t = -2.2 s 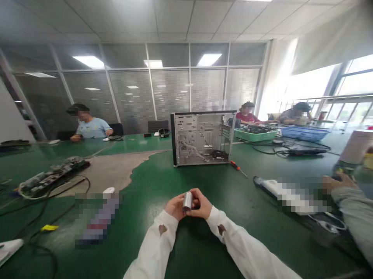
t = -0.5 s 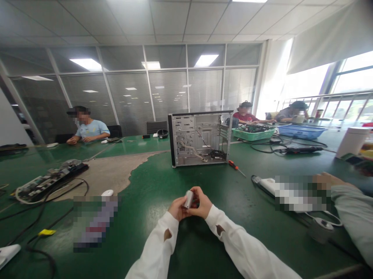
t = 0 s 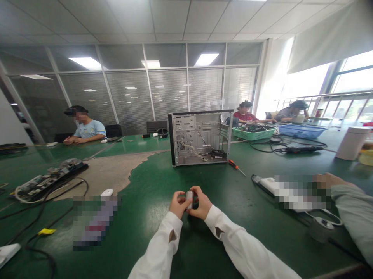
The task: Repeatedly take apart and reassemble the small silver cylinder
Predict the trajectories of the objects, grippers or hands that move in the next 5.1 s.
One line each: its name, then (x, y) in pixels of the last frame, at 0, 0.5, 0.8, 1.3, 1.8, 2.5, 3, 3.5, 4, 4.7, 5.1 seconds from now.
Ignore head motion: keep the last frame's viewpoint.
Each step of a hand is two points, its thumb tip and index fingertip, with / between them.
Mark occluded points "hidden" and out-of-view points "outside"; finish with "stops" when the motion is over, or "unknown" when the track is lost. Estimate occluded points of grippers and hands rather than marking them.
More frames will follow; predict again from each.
small silver cylinder: (189, 199) (189, 199) (188, 199) (189, 201) (188, 200) (189, 200) (184, 197) (182, 195) (187, 199) (191, 200) (184, 197)
small dark nut: hidden hidden hidden hidden hidden hidden (184, 195) (183, 194) (187, 197) (192, 197) (196, 197)
left hand: (191, 199)/(184, 194) (187, 195)/(186, 195) (186, 196)/(189, 194) (195, 200)/(190, 195) (190, 198)/(188, 197) (192, 200)/(192, 196) (187, 201)/(185, 190) (186, 200)/(184, 190) (191, 207)/(189, 195) (195, 208)/(193, 197) (188, 203)/(186, 194)
right hand: (189, 211)/(191, 191) (189, 213)/(189, 193) (189, 213)/(189, 193) (189, 213)/(190, 196) (188, 209)/(189, 194) (191, 212)/(189, 193) (192, 207)/(192, 185) (197, 198)/(193, 190) (194, 199)/(191, 195) (194, 195)/(192, 195) (197, 198)/(196, 198)

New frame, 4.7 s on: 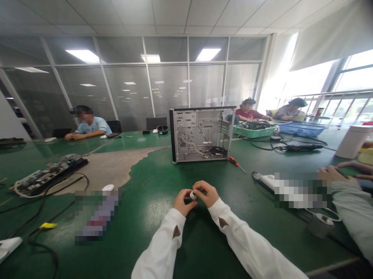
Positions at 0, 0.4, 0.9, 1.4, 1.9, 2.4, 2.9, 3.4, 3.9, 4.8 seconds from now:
small silver cylinder: (192, 196) (186, 193) (183, 192) (184, 193) (184, 194) (186, 196) (190, 197) hidden hidden (292, 212)
small dark nut: (194, 193) (197, 193) (198, 196) (198, 196) (198, 196) (198, 196) (198, 196) (198, 196) (198, 196) (205, 202)
left hand: (196, 204)/(194, 193) (189, 199)/(187, 190) (184, 200)/(183, 188) (179, 200)/(182, 189) (179, 200)/(182, 189) (180, 202)/(184, 191) (183, 203)/(187, 192) (184, 202)/(187, 190) stops
right hand: (196, 191)/(194, 191) (198, 194)/(197, 194) (205, 181)/(204, 182) (205, 181)/(206, 181) (205, 182)/(205, 182) (206, 183)/(206, 182) (192, 204)/(186, 191) (224, 209)/(219, 198) (293, 206)/(286, 197) (210, 202)/(205, 204)

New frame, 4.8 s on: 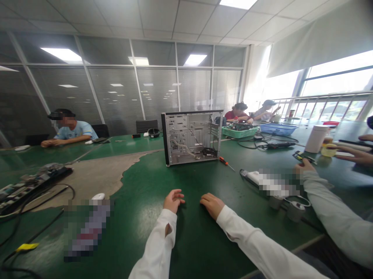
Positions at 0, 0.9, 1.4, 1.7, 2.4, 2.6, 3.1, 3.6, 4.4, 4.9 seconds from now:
small silver cylinder: (295, 212) hidden hidden hidden (295, 211) (282, 214) (188, 196) (184, 194) (185, 199) (183, 198)
small dark nut: (200, 202) (277, 192) (277, 193) (277, 193) hidden hidden hidden hidden hidden hidden
left hand: (179, 203)/(181, 192) (179, 203)/(181, 192) (179, 202)/(181, 193) (179, 202)/(181, 192) (179, 203)/(181, 193) (180, 202)/(181, 193) (179, 202)/(180, 193) (186, 200)/(184, 192) (186, 198)/(186, 197) (182, 195)/(184, 192)
right hand: (205, 202)/(200, 205) (280, 193)/(276, 190) (279, 194)/(277, 191) (278, 194)/(277, 191) (290, 208)/(290, 195) (276, 214)/(274, 198) (190, 201)/(187, 184) (189, 203)/(183, 188) (188, 213)/(184, 189) (187, 212)/(184, 190)

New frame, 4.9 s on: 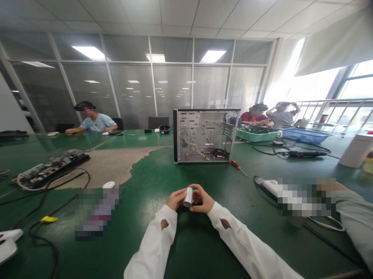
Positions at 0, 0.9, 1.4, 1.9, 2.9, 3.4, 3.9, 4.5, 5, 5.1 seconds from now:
left hand: (188, 193)/(191, 191) (188, 195)/(187, 191) (194, 201)/(189, 195) (189, 195)/(189, 194) (195, 202)/(188, 195) (190, 194)/(186, 194) (188, 195)/(189, 193) (193, 195)/(189, 193) (189, 194)/(185, 192) (188, 193)/(186, 192)

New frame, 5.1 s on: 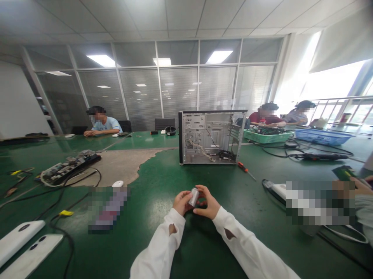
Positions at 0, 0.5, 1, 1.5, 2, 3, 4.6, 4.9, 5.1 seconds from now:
small silver cylinder: (194, 198) (195, 196) (199, 191) (200, 190) (204, 187) (205, 188) (195, 195) stops
right hand: (196, 211)/(197, 188) (195, 207)/(198, 190) (201, 192)/(199, 192) (204, 189)/(201, 194) (210, 185)/(200, 191) (208, 187)/(201, 193) (196, 209)/(198, 187) (196, 209)/(198, 188) (199, 211)/(193, 192)

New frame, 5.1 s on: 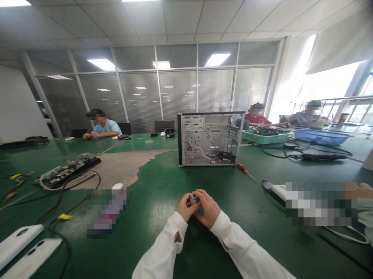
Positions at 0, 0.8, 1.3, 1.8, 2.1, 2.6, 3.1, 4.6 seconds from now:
small dark nut: hidden (191, 198) (196, 200) (202, 195) (204, 203) stops
left hand: (200, 204)/(197, 198) (195, 203)/(194, 193) (201, 211)/(200, 201) (198, 207)/(196, 196) (186, 205)/(187, 193) (180, 204)/(187, 194) (180, 205)/(186, 195) (190, 210)/(198, 208)
right hand: (198, 213)/(193, 194) (200, 208)/(196, 188) (199, 202)/(195, 199) (203, 197)/(202, 196) (208, 205)/(204, 202) (215, 200)/(209, 197) (219, 202)/(211, 194) unknown

